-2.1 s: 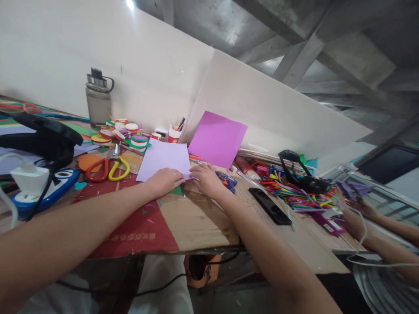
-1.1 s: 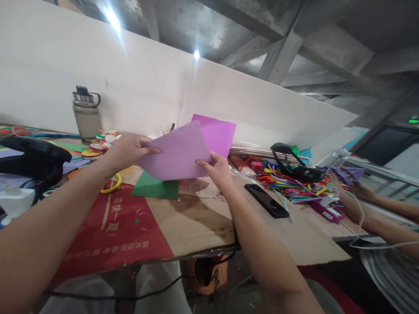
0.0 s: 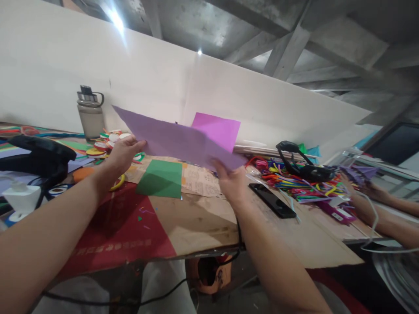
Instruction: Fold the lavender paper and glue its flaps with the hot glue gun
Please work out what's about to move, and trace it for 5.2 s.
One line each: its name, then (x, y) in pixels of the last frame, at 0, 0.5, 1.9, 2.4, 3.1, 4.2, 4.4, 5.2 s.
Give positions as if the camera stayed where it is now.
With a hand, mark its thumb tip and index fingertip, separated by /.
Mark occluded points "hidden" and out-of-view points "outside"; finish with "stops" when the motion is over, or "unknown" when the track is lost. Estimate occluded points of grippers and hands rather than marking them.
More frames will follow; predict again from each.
lavender paper sheet: (178, 142) (168, 177) (173, 185) (165, 180) (165, 180) (176, 184) (176, 183) (171, 187)
blue hot glue gun: (222, 182) (222, 182) (221, 174) (193, 157) (199, 157) (212, 163) (209, 163) (194, 170)
right hand: (213, 163)/(207, 159) (183, 197)/(177, 195) (221, 174)/(224, 169) (196, 175)/(194, 171) (189, 187)/(187, 164) (209, 168)/(208, 167) (207, 169)/(205, 168) (196, 179)/(193, 175)

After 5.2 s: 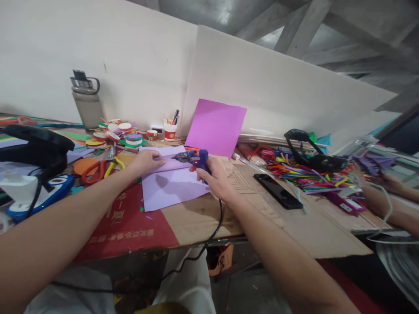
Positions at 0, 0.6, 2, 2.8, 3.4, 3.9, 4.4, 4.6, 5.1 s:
blue hot glue gun: (196, 159) (196, 165) (182, 165) (203, 160) (181, 164) (176, 166) (167, 167) (166, 167) (189, 164)
left hand: (164, 162)/(160, 164) (158, 175)/(166, 159) (166, 161)/(167, 160) (165, 161)/(160, 168) (165, 158)/(161, 165) (163, 157)/(154, 166) (162, 156)/(152, 166) (162, 155)/(155, 167) (162, 155)/(151, 165)
right hand: (198, 169)/(195, 165) (197, 173)/(196, 171) (185, 174)/(186, 169) (204, 167)/(206, 163) (184, 173)/(184, 168) (178, 175)/(179, 168) (170, 177)/(170, 169) (169, 177)/(169, 170) (190, 173)/(191, 166)

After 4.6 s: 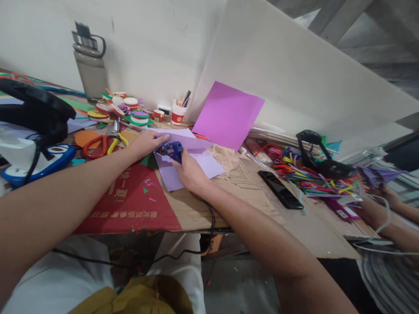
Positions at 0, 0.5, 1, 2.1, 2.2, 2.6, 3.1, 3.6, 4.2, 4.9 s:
blue hot glue gun: (172, 150) (196, 150) (192, 151) (187, 151) (182, 151) (181, 150) (175, 153) (176, 153) (174, 153) (195, 151)
right hand: (174, 161)/(175, 153) (197, 159)/(197, 153) (194, 160)/(195, 155) (187, 160)/(187, 154) (184, 160)/(184, 154) (183, 161)/(184, 153) (176, 163)/(177, 155) (177, 163)/(176, 155) (176, 163)/(176, 155) (194, 160)/(193, 159)

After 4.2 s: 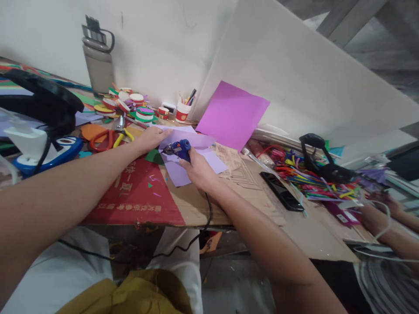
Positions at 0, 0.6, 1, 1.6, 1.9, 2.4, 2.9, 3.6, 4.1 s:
blue hot glue gun: (179, 149) (199, 149) (227, 152) (236, 160) stops
left hand: (172, 131)/(161, 142) (173, 132)/(161, 143) (175, 133)/(173, 150) (180, 160)/(183, 148) (184, 169)/(188, 152) (183, 168)/(185, 151) (180, 163)/(179, 146) (185, 164)/(183, 145) (186, 165)/(184, 148)
right hand: (181, 159)/(180, 152) (198, 157)/(197, 156) (227, 156)/(225, 157) (239, 156)/(240, 159) (192, 155)/(193, 143) (191, 159)/(197, 151) (178, 163)/(179, 149) (185, 158)/(187, 147) (192, 153)/(196, 148)

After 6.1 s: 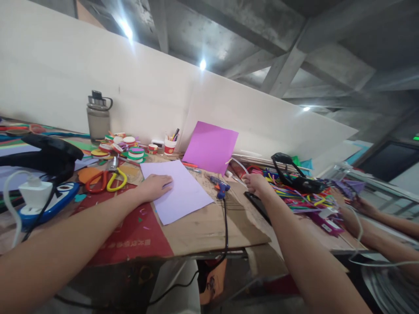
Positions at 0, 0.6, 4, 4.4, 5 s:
blue hot glue gun: (220, 187) (220, 187) (200, 167) (203, 169) (206, 172)
long translucent glue stick: (245, 170) (224, 166) hidden hidden (260, 183)
left hand: (172, 187)/(174, 182) (172, 182)/(174, 179) (206, 177)/(206, 178) (207, 179)/(208, 180) (212, 184)/(211, 185)
right hand: (244, 175)/(243, 179) (223, 175)/(224, 179) unknown

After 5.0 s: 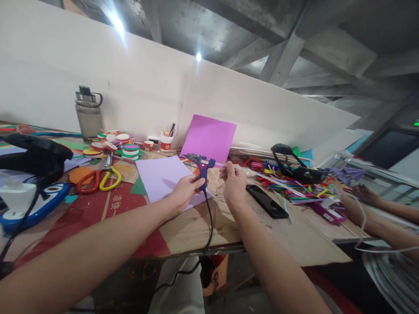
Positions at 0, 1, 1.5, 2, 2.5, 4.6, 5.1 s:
blue hot glue gun: (202, 167) (202, 164) (214, 172) (213, 178) (213, 178) hidden (200, 168)
long translucent glue stick: (259, 175) (252, 183) (258, 191) (259, 197) (254, 196) hidden (241, 164)
left hand: (209, 179)/(208, 179) (208, 176)/(210, 175) (192, 193)/(187, 178) (176, 197)/(175, 182) (169, 194)/(172, 186) (157, 180)/(156, 181) (157, 176)/(154, 180)
right hand: (229, 163)/(224, 169) (201, 173)/(201, 170) (213, 174)/(212, 179) (212, 176)/(213, 177) (183, 193)/(181, 188) unknown

